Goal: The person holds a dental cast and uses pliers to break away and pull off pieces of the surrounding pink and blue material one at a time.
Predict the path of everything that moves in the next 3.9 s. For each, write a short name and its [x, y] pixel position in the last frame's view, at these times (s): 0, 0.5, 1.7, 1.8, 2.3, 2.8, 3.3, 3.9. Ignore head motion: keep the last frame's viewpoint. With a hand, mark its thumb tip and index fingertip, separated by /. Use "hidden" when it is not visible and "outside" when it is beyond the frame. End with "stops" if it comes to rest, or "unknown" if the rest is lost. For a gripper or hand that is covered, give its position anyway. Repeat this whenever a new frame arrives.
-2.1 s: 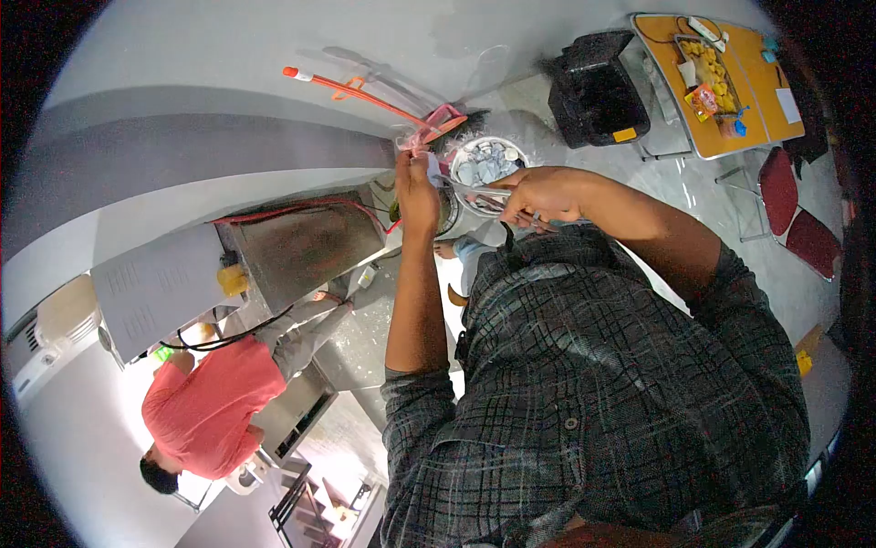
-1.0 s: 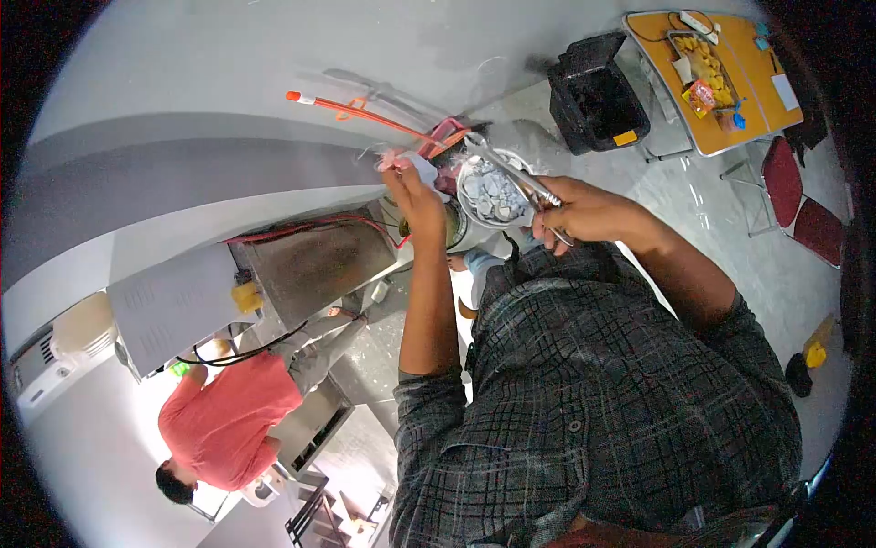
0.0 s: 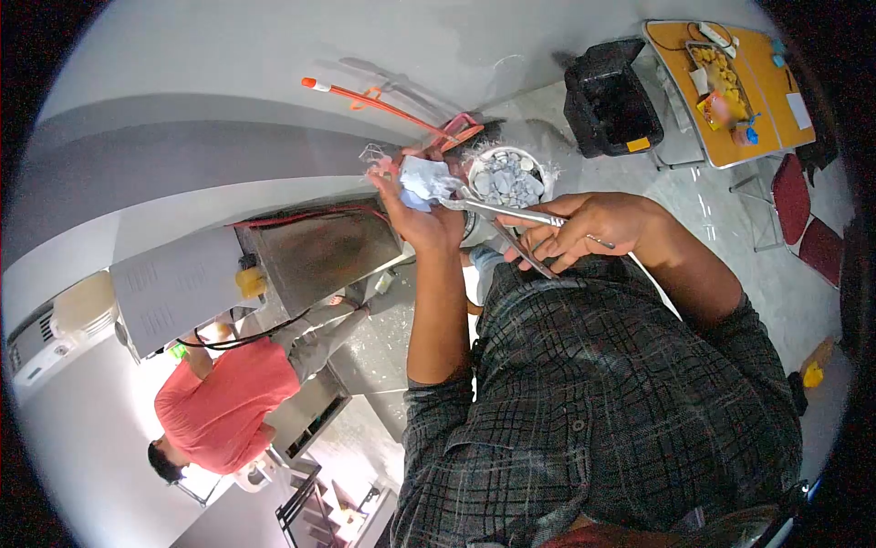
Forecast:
blue and pink dental cast: [423, 181] [410, 188] [427, 261] [428, 253] [473, 245] [439, 249] [382, 244] [373, 242]
steel pliers: [506, 219] [510, 211] [532, 162] [533, 147] [478, 164] [464, 182] [485, 179] [460, 252]
left hand: [367, 176]/[405, 153] [345, 188]/[398, 155] [490, 320]/[406, 207] [499, 309]/[421, 201] [368, 224]/[479, 204] [375, 253]/[411, 207] [349, 249]/[374, 216] [338, 250]/[353, 216]
right hand: [550, 253]/[500, 226] [560, 253]/[508, 223] [574, 179]/[518, 151] [555, 188]/[518, 152] [493, 224]/[471, 183] [466, 221]/[453, 204] [510, 219]/[480, 179] [516, 276]/[459, 253]

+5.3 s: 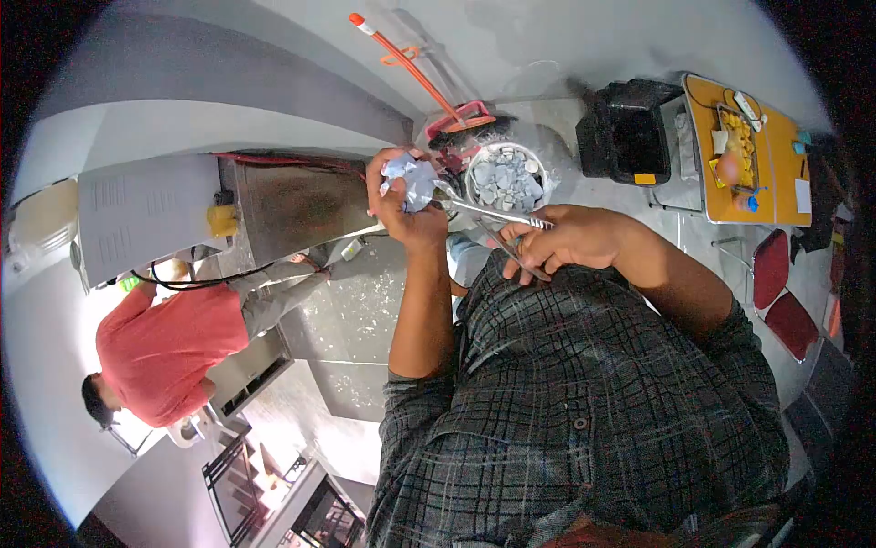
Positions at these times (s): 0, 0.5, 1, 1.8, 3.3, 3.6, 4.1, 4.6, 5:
blue and pink dental cast: [409, 182] [413, 166] [432, 158] [454, 164] [479, 192] [476, 187] [457, 168] [455, 167] [433, 154]
steel pliers: [493, 218] [488, 207] [500, 206] [522, 214] [545, 216] [539, 212] [544, 221] [524, 218] [505, 199]
left hand: [396, 179]/[397, 148] [397, 166]/[398, 137] [415, 155]/[421, 125] [469, 166]/[439, 131] [468, 146]/[496, 166] [458, 150]/[499, 164] [420, 139]/[454, 135] [436, 154]/[448, 128] [420, 147]/[415, 129]
right hand: [528, 258]/[496, 245] [533, 279]/[507, 255] [534, 283]/[531, 253] [531, 243]/[548, 257] [598, 238]/[598, 216] [586, 242]/[586, 223] [571, 260]/[543, 224] [561, 249]/[522, 231] [514, 232]/[509, 244]

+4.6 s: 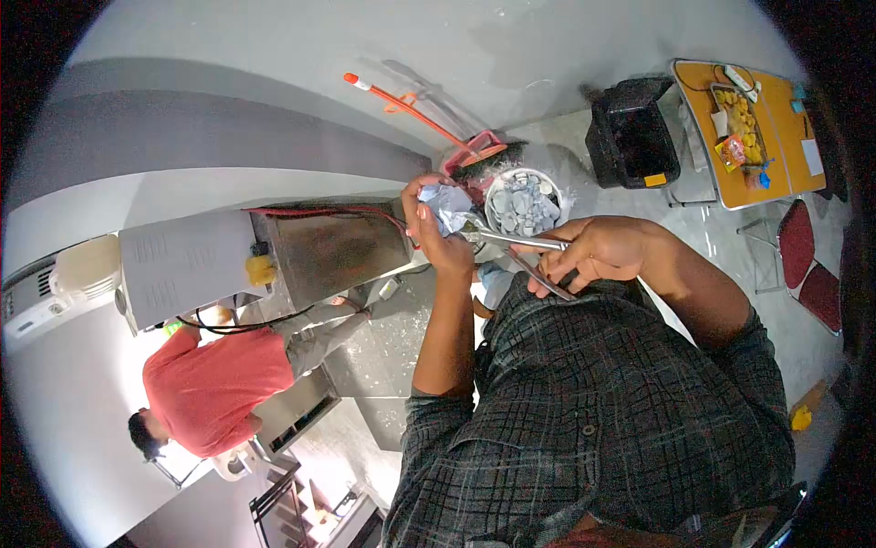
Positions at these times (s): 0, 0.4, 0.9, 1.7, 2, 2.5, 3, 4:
blue and pink dental cast: [445, 208] [430, 197] [443, 182] [429, 193] [428, 191] [432, 185] [426, 186] [450, 193]
steel pliers: [512, 244] [498, 229] [549, 184] [504, 236] [493, 234] [494, 233] [497, 230] [521, 228]
left hand: [425, 200]/[435, 174] [416, 194]/[412, 177] [420, 174]/[428, 154] [429, 222]/[428, 155] [433, 206]/[422, 156] [439, 184]/[424, 156] [433, 177]/[418, 153] [412, 141]/[469, 160]
right hand: [547, 268]/[514, 255] [508, 257]/[508, 269] [552, 232]/[534, 207] [546, 265]/[508, 248] [521, 263]/[486, 247] [512, 270]/[505, 266] [531, 297]/[522, 273] [558, 260]/[516, 238]

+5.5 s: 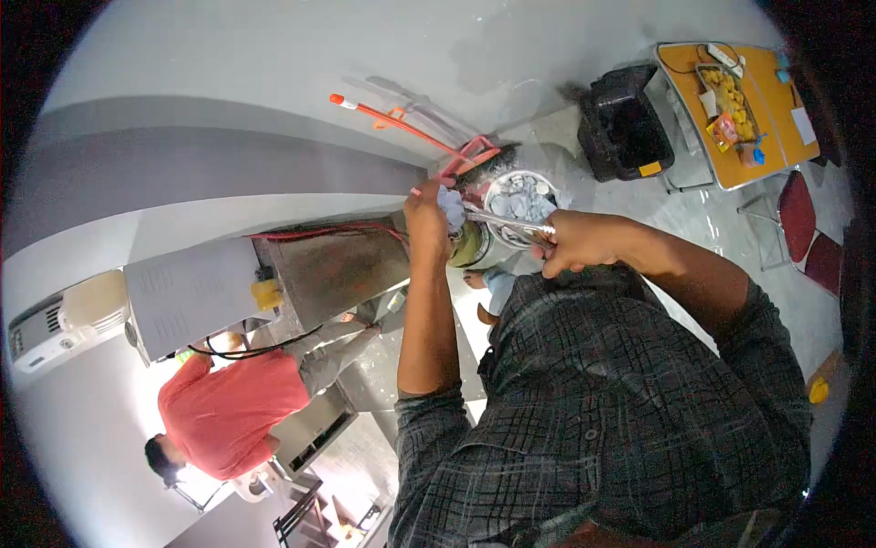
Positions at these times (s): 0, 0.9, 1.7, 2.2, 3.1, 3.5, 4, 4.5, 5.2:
blue and pink dental cast: [449, 208] [434, 200] [442, 213] [454, 243] [444, 234] [441, 242] [445, 215] [449, 183] [446, 197]
steel pliers: [509, 226] [523, 223] [539, 226] [530, 259] [524, 255] [522, 262] [520, 240] [549, 189] [519, 236]
left hand: [433, 173]/[450, 180] [394, 172]/[444, 160] [401, 188]/[453, 180] [420, 212]/[468, 199] [475, 237]/[455, 223] [468, 244]/[446, 231] [474, 219]/[457, 206] [428, 165]/[449, 166] [408, 207]/[450, 163]
right hand: [549, 274]/[547, 256] [555, 258]/[519, 228] [583, 258]/[552, 239] [571, 277]/[535, 263] [570, 279]/[528, 264] [559, 299]/[532, 280] [556, 283]/[569, 262] [575, 202]/[584, 196] [547, 270]/[530, 272]

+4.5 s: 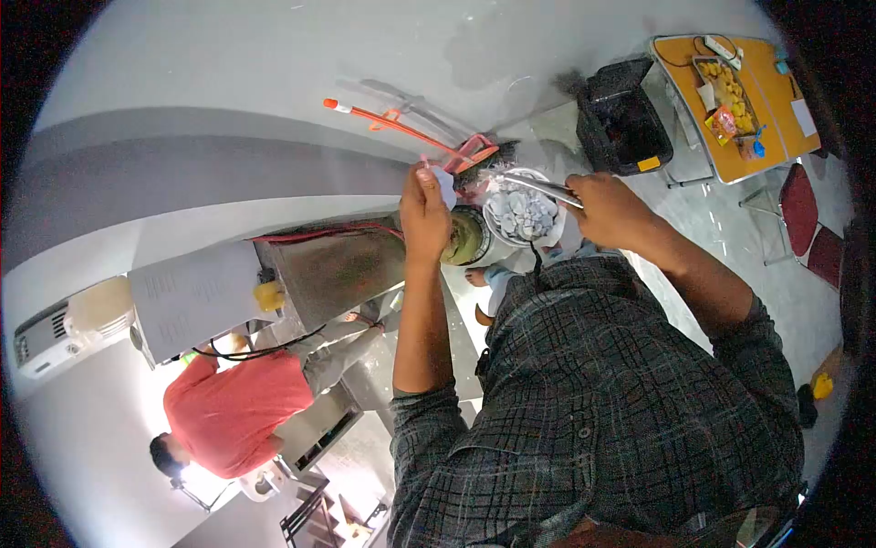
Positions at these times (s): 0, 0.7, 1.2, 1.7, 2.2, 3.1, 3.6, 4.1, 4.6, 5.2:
blue and pink dental cast: [441, 185] [434, 200] [430, 188] [426, 188] [434, 194] [433, 218] [441, 218] [441, 217] [432, 213] [438, 221]
steel pliers: [541, 188] [507, 236] [489, 227] [497, 215] [508, 208] [492, 253] [496, 256] [507, 254] [515, 213] [532, 203]
left hand: [418, 168]/[441, 168] [394, 211]/[439, 165] [426, 180]/[432, 160] [400, 194]/[427, 163] [354, 192]/[427, 158] [357, 239]/[438, 183] [375, 218]/[448, 185] [426, 223]/[444, 180] [362, 185]/[439, 166] [356, 188]/[455, 172]
right hand: [567, 200]/[576, 194] [535, 270]/[520, 272] [513, 270]/[496, 258] [517, 274]/[520, 264] [528, 244]/[516, 229] [521, 290]/[519, 289] [513, 284]/[499, 281] [523, 280]/[511, 284] [544, 258]/[515, 224] [554, 242]/[529, 226]

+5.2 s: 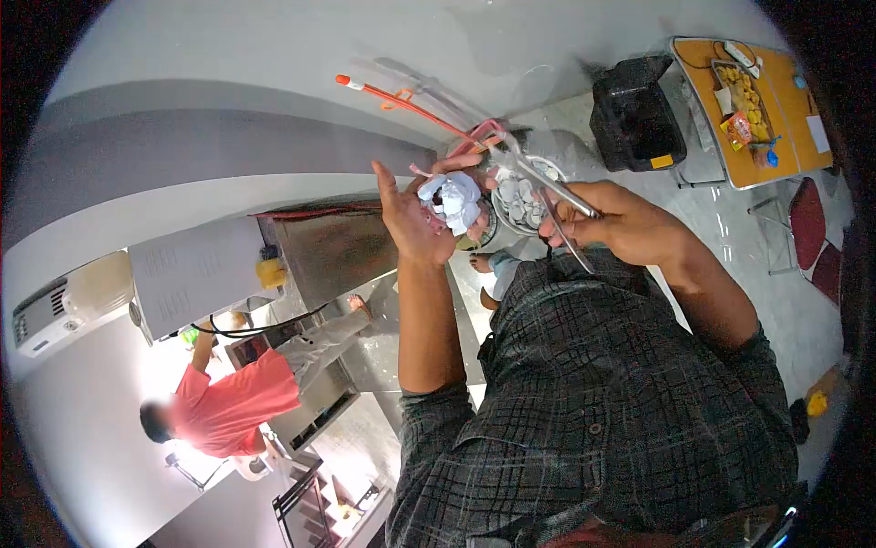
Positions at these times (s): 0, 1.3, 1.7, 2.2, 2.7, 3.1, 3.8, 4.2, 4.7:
blue and pink dental cast: [450, 201] [458, 219] [449, 226] [450, 213] [475, 221] [473, 204] [462, 174] [458, 190] [452, 207]
steel pliers: [547, 189] [541, 239] [532, 239] [527, 231] [547, 238] [540, 227] [533, 214] [522, 232] [521, 239]
left hand: [367, 163]/[470, 152] [433, 188]/[471, 177] [442, 196]/[465, 183] [439, 185]/[460, 178] [473, 202]/[482, 199] [462, 171]/[472, 181] [394, 163]/[459, 144] [407, 225]/[462, 153] [448, 233]/[455, 170]
right hand: [568, 231]/[543, 213] [591, 280]/[547, 256] [580, 280]/[548, 266] [564, 282]/[571, 275] [580, 267]/[584, 261] [599, 244]/[587, 231] [564, 260]/[529, 231] [565, 263]/[518, 237] [566, 267]/[523, 267]

